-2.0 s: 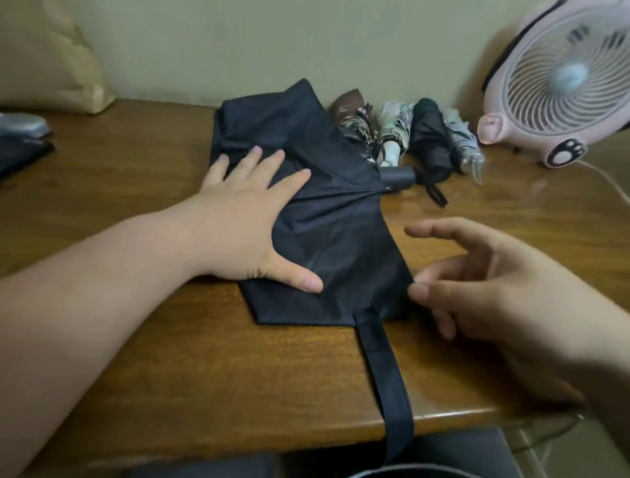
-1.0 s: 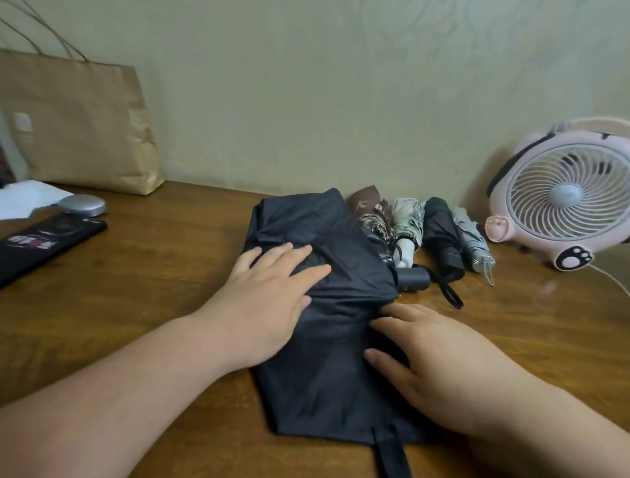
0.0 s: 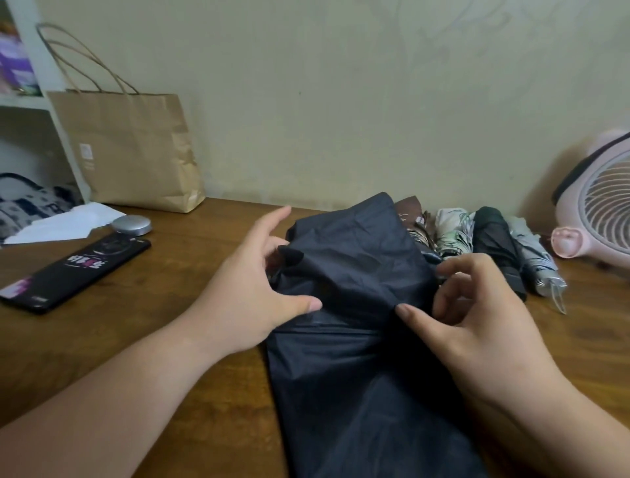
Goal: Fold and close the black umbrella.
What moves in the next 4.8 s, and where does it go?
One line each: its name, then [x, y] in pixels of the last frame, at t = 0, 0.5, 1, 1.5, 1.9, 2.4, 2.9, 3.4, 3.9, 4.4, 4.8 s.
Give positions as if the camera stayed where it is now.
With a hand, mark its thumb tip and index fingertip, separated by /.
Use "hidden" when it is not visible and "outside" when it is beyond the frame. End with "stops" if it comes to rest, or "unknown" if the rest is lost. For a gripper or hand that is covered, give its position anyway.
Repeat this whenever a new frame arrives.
black folding umbrella with loose canopy: [349, 328] [352, 338] [350, 338] [368, 327] [362, 319] [351, 315] [376, 322] [374, 331] [361, 324] [339, 328] [350, 331]
left hand: [320, 310]/[297, 204] [322, 343]/[334, 248] [284, 341]/[304, 365] [316, 381]/[339, 343] [319, 339]/[329, 315] [288, 336]/[305, 282] [333, 344]/[363, 308] [354, 369]/[367, 304] [337, 315]/[349, 302] [267, 293]/[259, 311] [295, 342]/[272, 376]
right hand: [396, 309]/[436, 275] [379, 302]/[387, 293] outside [439, 302]/[394, 326] [445, 359]/[438, 346] [450, 347]/[435, 337] [449, 325]/[448, 340] [462, 301]/[457, 296] [371, 281]/[369, 260] [348, 303]/[364, 275] [350, 304]/[372, 290]

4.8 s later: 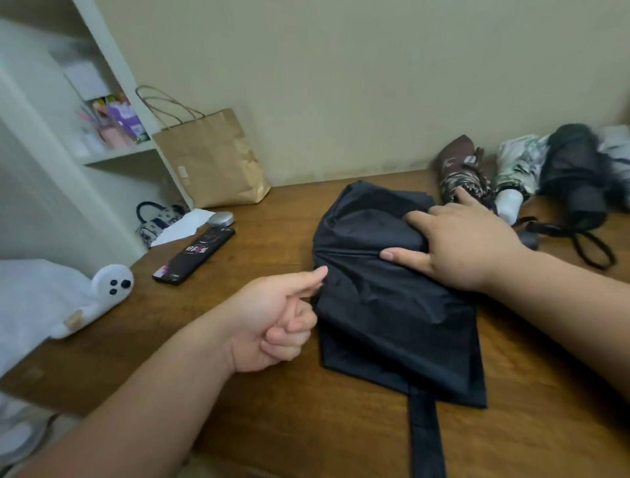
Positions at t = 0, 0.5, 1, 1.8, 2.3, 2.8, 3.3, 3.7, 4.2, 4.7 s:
black folding umbrella with loose canopy: [389, 271] [387, 271] [387, 276] [394, 274] [393, 263] [405, 277] [407, 268] [414, 269] [413, 291] [393, 278]
left hand: [333, 277]/[328, 312] [319, 309]/[315, 334] [344, 355]/[316, 362] [363, 294]/[340, 271] [397, 286]/[400, 219] [415, 283]/[405, 212] [428, 275]/[414, 211] [437, 279]/[428, 217] [466, 328]/[464, 243] [470, 331]/[458, 242]
right hand: [385, 248]/[416, 236] [385, 247]/[414, 234] [387, 257]/[409, 226] [387, 255]/[409, 227] [392, 275]/[400, 224] [409, 214]/[420, 195] [500, 269]/[491, 262] [494, 261]/[481, 249] [494, 256]/[505, 241] [485, 381]/[481, 372]

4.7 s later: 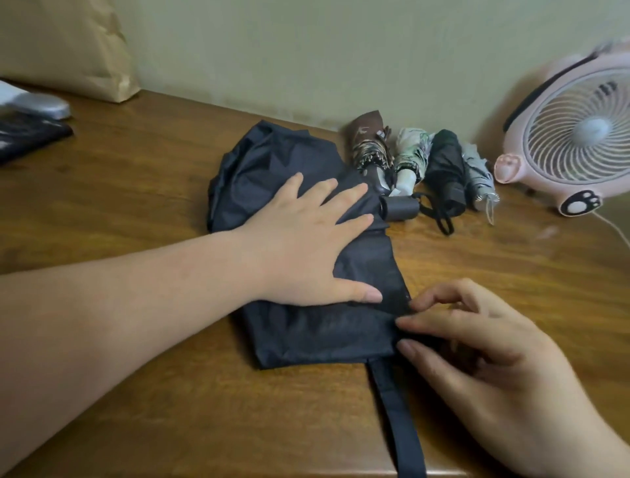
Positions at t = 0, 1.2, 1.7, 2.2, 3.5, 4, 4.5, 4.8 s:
black folding umbrella with loose canopy: [315, 232] [309, 231] [305, 230] [290, 223] [310, 217] [323, 222] [322, 217] [323, 225]
left hand: [382, 291]/[374, 206] [382, 278]/[375, 223] [383, 286]/[376, 224] [366, 262]/[375, 212] [290, 211]/[259, 48] [298, 174]/[293, 228] [313, 238]/[319, 192] [334, 238]/[323, 181]

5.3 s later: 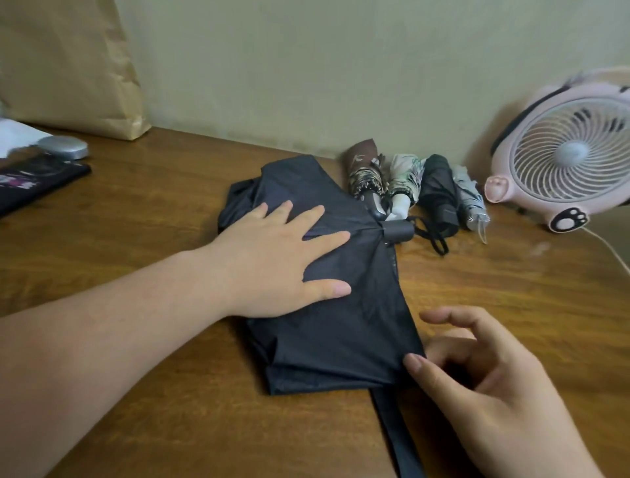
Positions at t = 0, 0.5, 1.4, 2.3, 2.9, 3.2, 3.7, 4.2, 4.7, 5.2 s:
black folding umbrella with loose canopy: [330, 261] [328, 260] [327, 264] [309, 262] [306, 268] [311, 271] [315, 274] [311, 268] [309, 266] [328, 263]
left hand: [352, 286]/[355, 224] [335, 248]/[348, 198] [338, 242]/[333, 226] [245, 286]/[238, 319] [241, 268]/[228, 272] [244, 258]/[223, 282] [260, 331]/[256, 356] [244, 350]/[220, 376] [295, 266]/[282, 267] [420, 466]/[438, 350]
right hand: [401, 367]/[418, 321] [411, 252]/[415, 257] [317, 193]/[313, 184] [298, 244]/[307, 212] [301, 244]/[305, 207] [300, 256]/[304, 206] [301, 258]/[302, 204] [302, 264]/[304, 205] [299, 268]/[302, 206] [300, 237]/[306, 202]

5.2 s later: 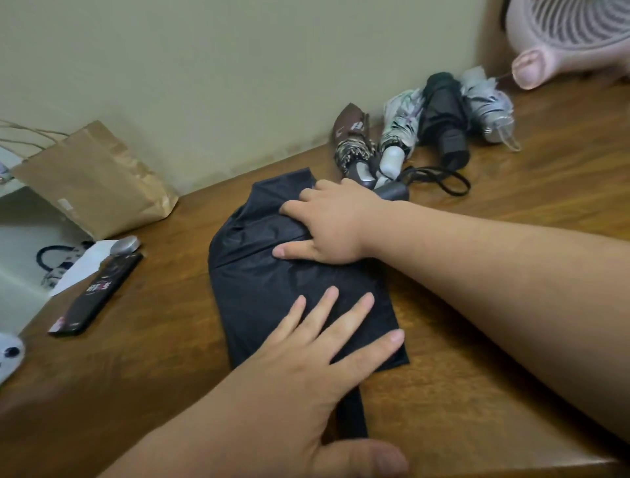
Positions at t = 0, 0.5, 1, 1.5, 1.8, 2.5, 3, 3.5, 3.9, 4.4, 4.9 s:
black folding umbrella with loose canopy: [290, 266] [290, 265] [287, 263] [272, 253] [268, 254] [276, 254] [297, 259] [296, 261] [272, 259] [270, 260] [283, 262]
left hand: [398, 457]/[415, 320] [362, 383]/[376, 351] [226, 236]/[195, 193] [244, 217]/[209, 184] [235, 252]/[203, 175] [251, 260]/[252, 230] [281, 280]/[260, 217] [271, 267]/[273, 225] [258, 269]/[275, 237] [243, 288]/[280, 246] [267, 270]/[284, 234]
right hand: [274, 248]/[284, 208] [272, 249]/[278, 208] [268, 249]/[273, 197] [268, 262]/[275, 139] [265, 263]/[272, 130] [276, 259]/[280, 128] [306, 258]/[298, 134] [313, 250]/[293, 154] [285, 220]/[314, 158] [294, 223]/[318, 159] [373, 323]/[348, 308]

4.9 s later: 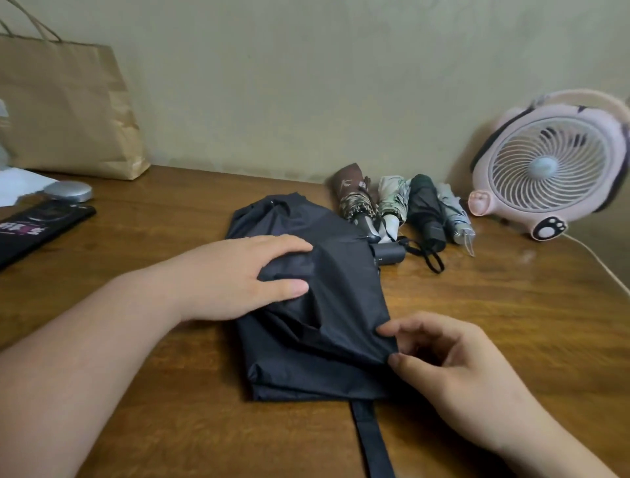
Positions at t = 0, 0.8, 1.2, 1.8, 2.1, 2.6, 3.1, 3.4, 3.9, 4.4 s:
black folding umbrella with loose canopy: [320, 281] [334, 285] [333, 282] [326, 287] [317, 290] [308, 281] [309, 284] stops
left hand: [312, 284]/[317, 255] [331, 278]/[341, 254] [325, 266]/[338, 258] [324, 277]/[334, 277] [311, 276]/[328, 271] [251, 302]/[255, 305] [278, 299]/[273, 304] [308, 340]/[290, 322] [289, 331]/[278, 332] [274, 324]/[249, 359]
right hand: [387, 359]/[378, 340] [382, 319]/[378, 306] [390, 263]/[371, 269] [304, 192]/[303, 177] [326, 238]/[312, 234] [314, 243]/[306, 234] [314, 247]/[307, 236] stops

